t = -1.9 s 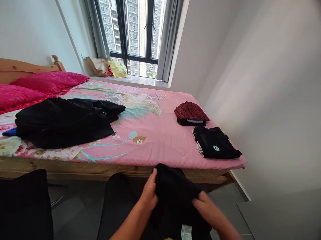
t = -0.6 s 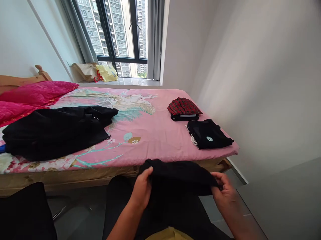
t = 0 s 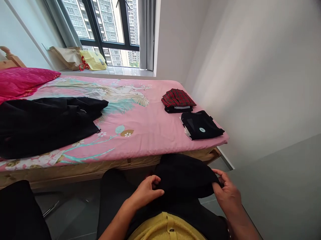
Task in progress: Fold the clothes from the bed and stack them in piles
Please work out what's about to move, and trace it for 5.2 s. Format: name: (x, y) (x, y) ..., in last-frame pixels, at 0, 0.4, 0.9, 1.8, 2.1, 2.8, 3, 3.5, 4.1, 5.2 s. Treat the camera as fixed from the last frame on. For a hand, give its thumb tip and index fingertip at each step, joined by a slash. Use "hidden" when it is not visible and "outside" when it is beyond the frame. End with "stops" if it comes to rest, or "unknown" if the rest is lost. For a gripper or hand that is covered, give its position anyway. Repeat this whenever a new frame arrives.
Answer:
black shorts: (185, 179) (184, 176) (176, 170) (168, 175) (170, 173) (172, 175) (170, 177) (171, 177) (169, 175) (157, 124)
left hand: (163, 192)/(162, 181) (159, 180)/(161, 173) (152, 160)/(153, 157) (157, 161)/(159, 160) (161, 168)/(163, 165) (153, 169)/(155, 171) (152, 171)/(154, 175) (146, 180)/(147, 170) (147, 169)/(151, 165) (120, 102)/(125, 104)
right hand: (213, 179)/(212, 171) (210, 177)/(208, 168) (208, 157)/(204, 146) (172, 181)/(167, 184) (166, 182)/(162, 180) unknown

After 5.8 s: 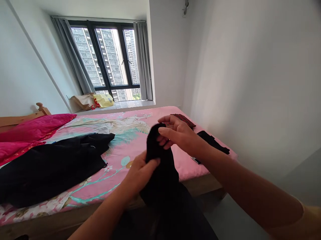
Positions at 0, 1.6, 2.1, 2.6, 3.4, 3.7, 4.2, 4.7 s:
black shorts: (160, 170) (180, 213) (142, 213) (167, 216) (175, 209) (164, 168) (160, 164) (158, 173)
left hand: (159, 159)/(160, 154) (180, 228)/(177, 239) (125, 197)/(132, 194) (154, 206)/(159, 191) (147, 190)/(158, 181) (126, 150)/(133, 149) (130, 127)/(133, 131) (142, 137)/(146, 130)

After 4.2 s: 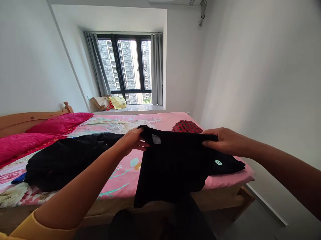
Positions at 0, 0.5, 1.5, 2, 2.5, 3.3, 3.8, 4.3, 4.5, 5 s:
black shorts: (173, 167) (172, 175) (175, 154) (181, 178) (159, 149) (156, 164) (156, 164) (156, 164) (157, 167) (170, 202)
left hand: (146, 129)/(149, 132) (159, 139)/(163, 132) (142, 126)/(150, 119) (136, 140)/(132, 142) (134, 115)/(131, 117) (136, 204)/(137, 188) (137, 200)/(136, 190) (138, 193)/(141, 186) (136, 193)/(140, 188) (126, 171)/(133, 174)
right hand: (206, 142)/(196, 140) (200, 163)/(194, 163) (218, 119)/(210, 116) (224, 126)/(224, 137) (186, 111)/(184, 110) (187, 185)/(184, 174) (187, 184)/(183, 174) (187, 182)/(180, 177) (189, 188)/(184, 183) (209, 172)/(204, 174)

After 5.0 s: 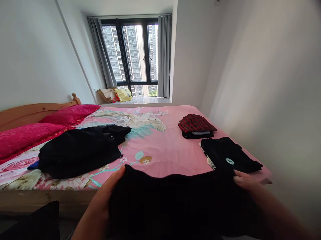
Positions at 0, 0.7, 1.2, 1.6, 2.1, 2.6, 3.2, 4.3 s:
black shorts: (178, 207) (177, 237) outside outside (175, 236) (181, 234) (183, 234) (178, 236)
left hand: (129, 168)/(136, 171) (148, 197)/(150, 200) (144, 207)/(146, 202) (145, 210)/(142, 209) (154, 200)/(151, 197) (177, 214)/(177, 211) (182, 220)/(178, 210) outside
right hand: (225, 175)/(218, 177) (208, 205)/(205, 203) (216, 225)/(205, 208) (217, 215)/(215, 212) (196, 204)/(195, 205) (181, 218)/(182, 217) (188, 217)/(181, 212) (188, 206)/(188, 210)

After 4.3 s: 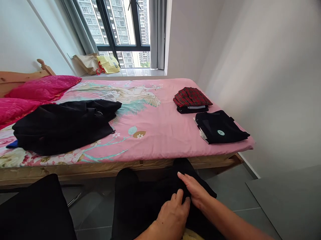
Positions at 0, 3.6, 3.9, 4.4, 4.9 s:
black shorts: (168, 193) (178, 139) (146, 109) (152, 138) (153, 136)
left hand: (180, 210)/(189, 202) (122, 142)/(124, 141) (103, 103)/(103, 102) (125, 157)/(131, 152) (139, 146)/(146, 144)
right hand: (178, 171)/(177, 174) (221, 104)/(214, 95) (196, 77)/(189, 73) (190, 142)/(183, 137) (186, 135)/(187, 140)

